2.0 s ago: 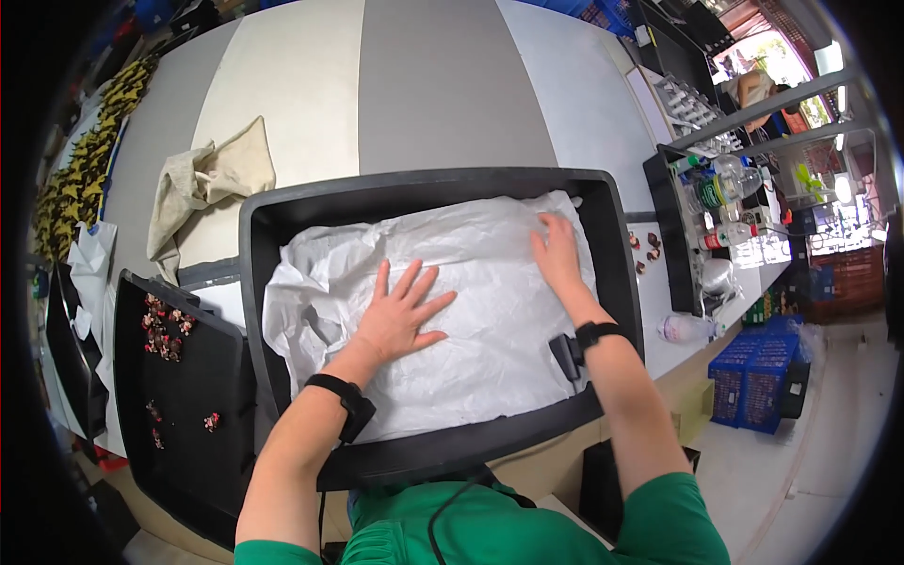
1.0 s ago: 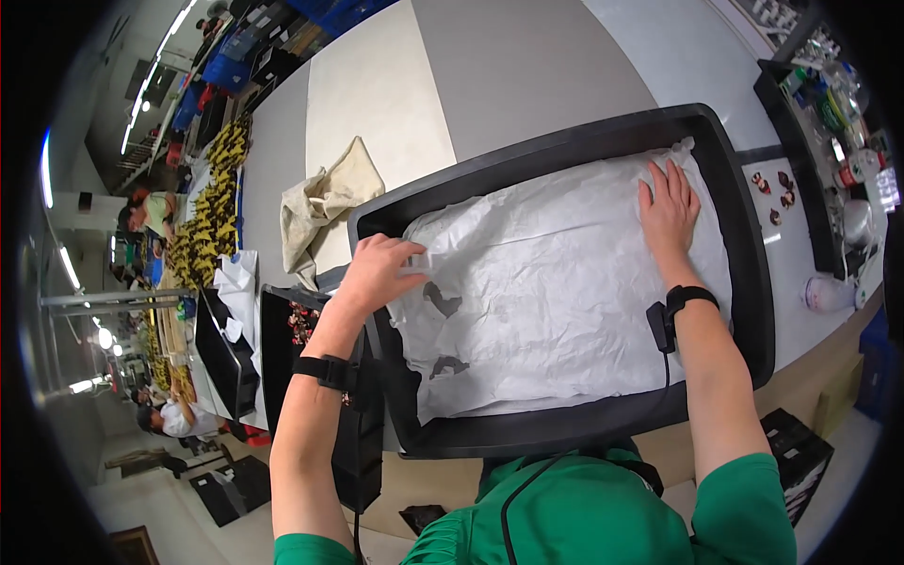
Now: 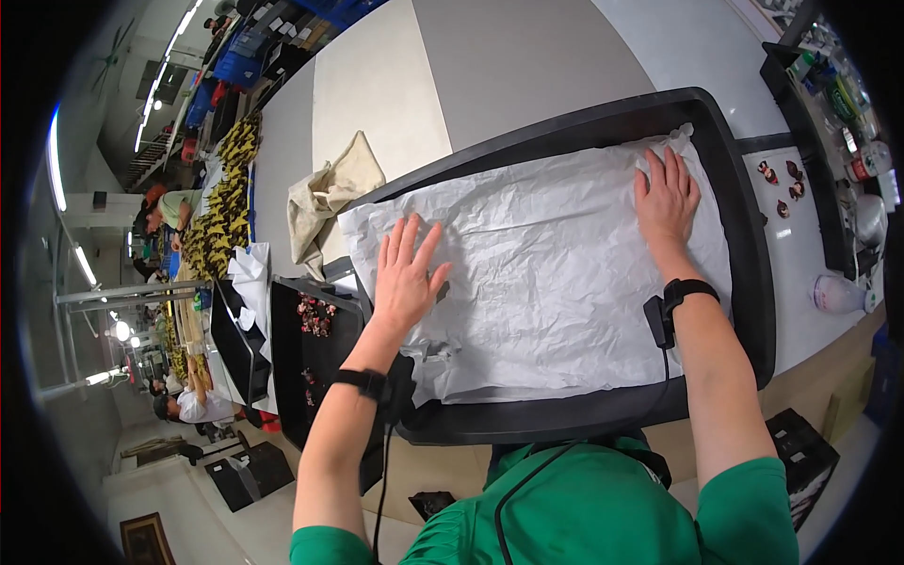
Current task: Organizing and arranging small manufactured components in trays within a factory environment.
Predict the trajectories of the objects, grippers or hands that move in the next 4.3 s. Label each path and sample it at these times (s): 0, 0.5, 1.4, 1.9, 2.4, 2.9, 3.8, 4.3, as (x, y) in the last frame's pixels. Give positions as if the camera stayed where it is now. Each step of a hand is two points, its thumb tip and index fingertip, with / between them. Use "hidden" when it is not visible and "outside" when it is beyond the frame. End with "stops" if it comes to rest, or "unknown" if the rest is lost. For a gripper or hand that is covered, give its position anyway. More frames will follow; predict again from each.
crumpled, torn white liner sheet: (551, 275) (548, 284) (563, 275) (564, 278) (566, 275) (563, 278) (585, 257) (493, 359)
left hand: (445, 266)/(438, 226) (470, 261)/(453, 220) (485, 274)/(475, 232) (518, 287)/(509, 244) (520, 279)/(511, 237) (511, 282)/(503, 240) (542, 274)/(528, 229) (424, 333)/(405, 299)

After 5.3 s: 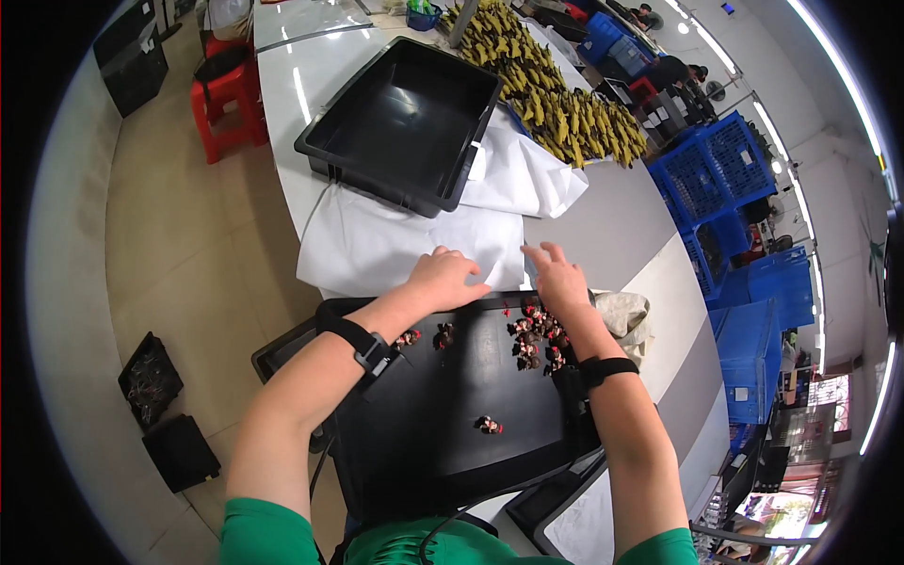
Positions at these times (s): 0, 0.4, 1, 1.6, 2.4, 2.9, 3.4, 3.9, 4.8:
smooth white liner sheet: (395, 243) (399, 244) (443, 208) (573, 251) (644, 472) (618, 487) (616, 479) (603, 502) (595, 500)
empty black plastic tray: (403, 124) (403, 124) (401, 102) (433, 101) (459, 163) stops
left hand: (484, 290)/(471, 275) (475, 264)/(475, 264) (430, 160)/(441, 152) (454, 165)/(466, 154) (609, 464)/(658, 447) (607, 514)/(636, 506) (621, 473)/(664, 473) (630, 449)/(627, 444) (594, 503)/(612, 503)
right hand: (543, 275)/(526, 248) (517, 276)/(511, 259) (541, 204)/(535, 194) (672, 389)/(666, 380) (665, 530)/(664, 521) (649, 523)/(632, 515) (614, 514)/(604, 506) (612, 546)/(601, 545) (607, 550)/(608, 547)

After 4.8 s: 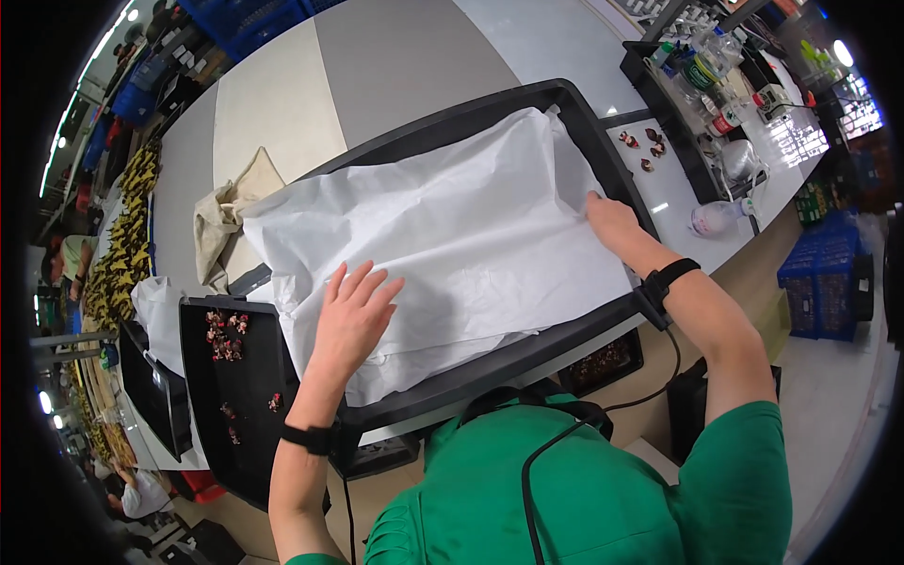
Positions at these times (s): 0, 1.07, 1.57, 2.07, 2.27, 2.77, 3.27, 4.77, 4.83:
smooth white liner sheet: (452, 247) (439, 251) (438, 255) (428, 260) (425, 257) (430, 257) (430, 268) (452, 259) (449, 254)
left hand: (385, 307)/(393, 281) (324, 341)/(300, 309) (286, 354)/(285, 322) (295, 388)/(286, 355) (334, 344)/(325, 302) (397, 304)/(381, 263) (393, 325)/(373, 283) (408, 270)/(387, 229) (410, 262)/(391, 223)
right hand: (597, 211)/(597, 205) (585, 259)/(589, 238) (607, 267)/(598, 256) (607, 263)/(597, 256) (598, 255)/(589, 240) (499, 235)/(481, 203) (573, 297)/(557, 288) (531, 183)/(527, 176) (534, 226)/(529, 222)

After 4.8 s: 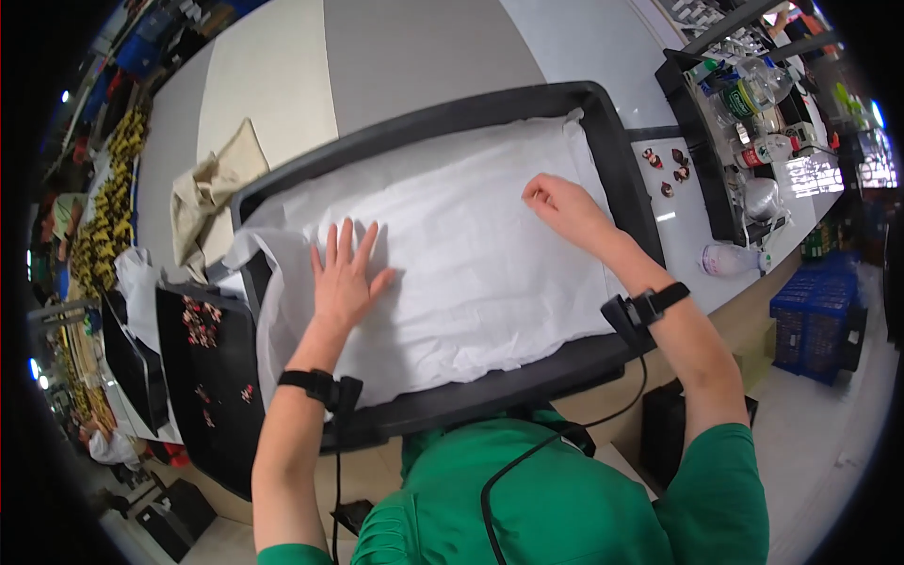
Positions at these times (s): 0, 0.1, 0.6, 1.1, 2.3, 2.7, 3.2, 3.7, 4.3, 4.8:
smooth white liner sheet: (438, 268) (436, 262) (430, 268) (422, 266) (434, 270) (423, 265) (439, 244) (432, 266) (426, 258) (438, 267)
left hand: (390, 273)/(371, 225) (393, 265)/(376, 219) (405, 255)/(391, 215) (408, 251)/(391, 208) (361, 263)/(342, 220) (310, 230)/(299, 208) (325, 230)/(298, 206) (342, 247)/(320, 216) (358, 253)/(335, 219) (386, 260)/(368, 217)
right hand: (537, 195)/(534, 185) (534, 244)/(529, 238) (496, 341)/(482, 337) (433, 376)/(410, 375) (504, 178)/(516, 151) (510, 174)/(525, 152) (501, 171)/(517, 152) (505, 176)/(523, 153) (508, 165)/(521, 143) (549, 172)/(548, 167)

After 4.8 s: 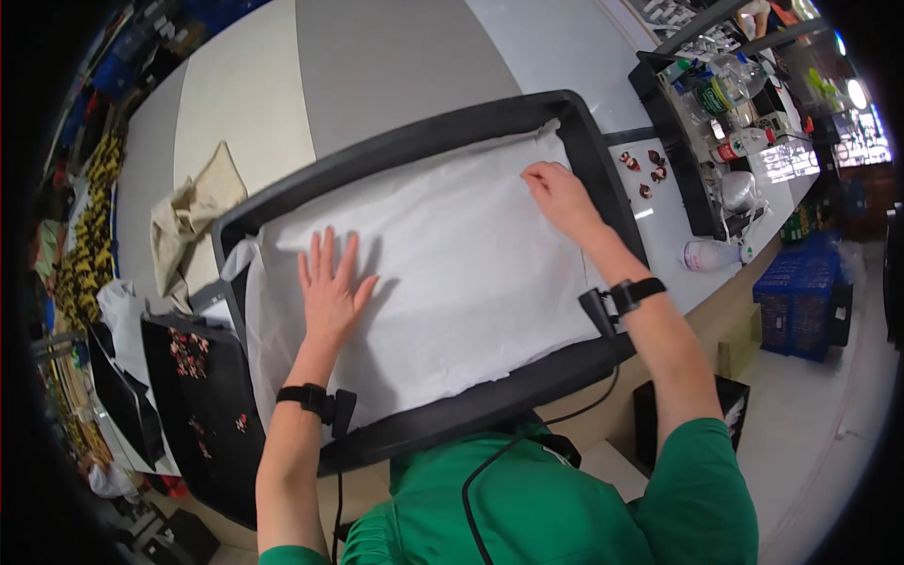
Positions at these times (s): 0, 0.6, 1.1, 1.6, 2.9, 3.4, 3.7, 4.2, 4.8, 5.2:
smooth white liner sheet: (424, 282) (429, 271) (426, 280) (413, 283) (387, 295) (387, 297) (390, 285) (391, 277) (387, 279) (401, 296)
left hand: (371, 278)/(351, 236) (440, 299)/(436, 253) (442, 296)/(437, 251) (446, 294)/(440, 249) (310, 413)/(316, 409) (287, 401)/(290, 394) (280, 394)/(282, 385) (280, 396)/(280, 386) (284, 409)/(286, 404) (301, 436)/(304, 433)
right hand: (530, 180)/(528, 175) (583, 343)/(583, 339) (583, 336)/(586, 334) (573, 338)/(575, 335) (457, 362)/(454, 363) (522, 370)/(510, 349) (551, 337)/(540, 331) (559, 336)/(559, 333) (567, 340)/(568, 335) (585, 344)/(586, 342)

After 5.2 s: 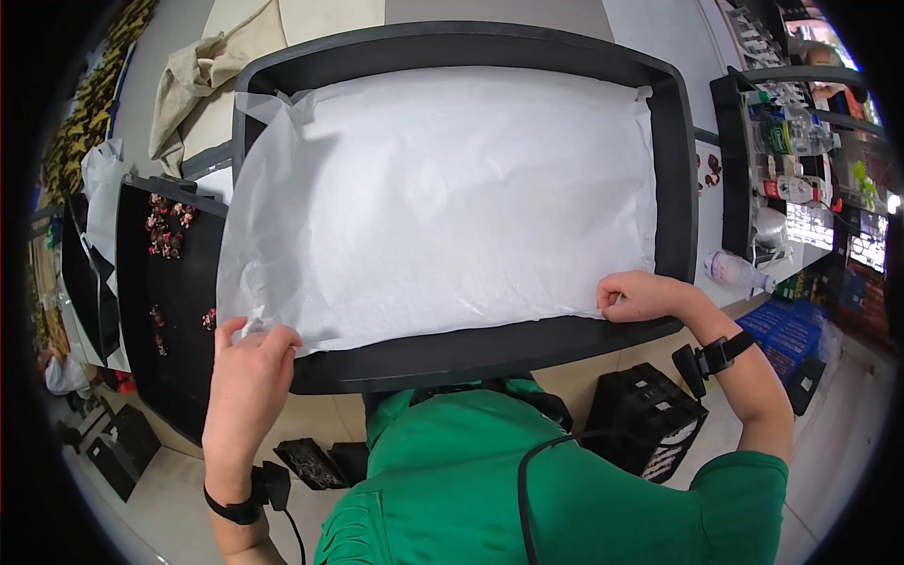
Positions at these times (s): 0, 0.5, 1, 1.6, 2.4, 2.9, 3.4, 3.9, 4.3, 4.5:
left hand: (283, 349)/(288, 346) (323, 369)/(318, 344) (315, 359)/(335, 347) (369, 213)/(370, 179) (398, 293)/(412, 227) (377, 322)/(408, 245) (355, 332)/(390, 260) (345, 331)/(369, 259) (357, 335)/(375, 264) (367, 334)/(386, 258)
right hand: (609, 313)/(609, 311) (597, 313)/(598, 310) (578, 273)/(582, 269) (566, 295)/(561, 286) (536, 308)/(524, 305) (524, 315)/(508, 315) (532, 311)/(516, 313) (449, 171)/(434, 135) (554, 106)/(557, 95) (560, 103)/(564, 92)

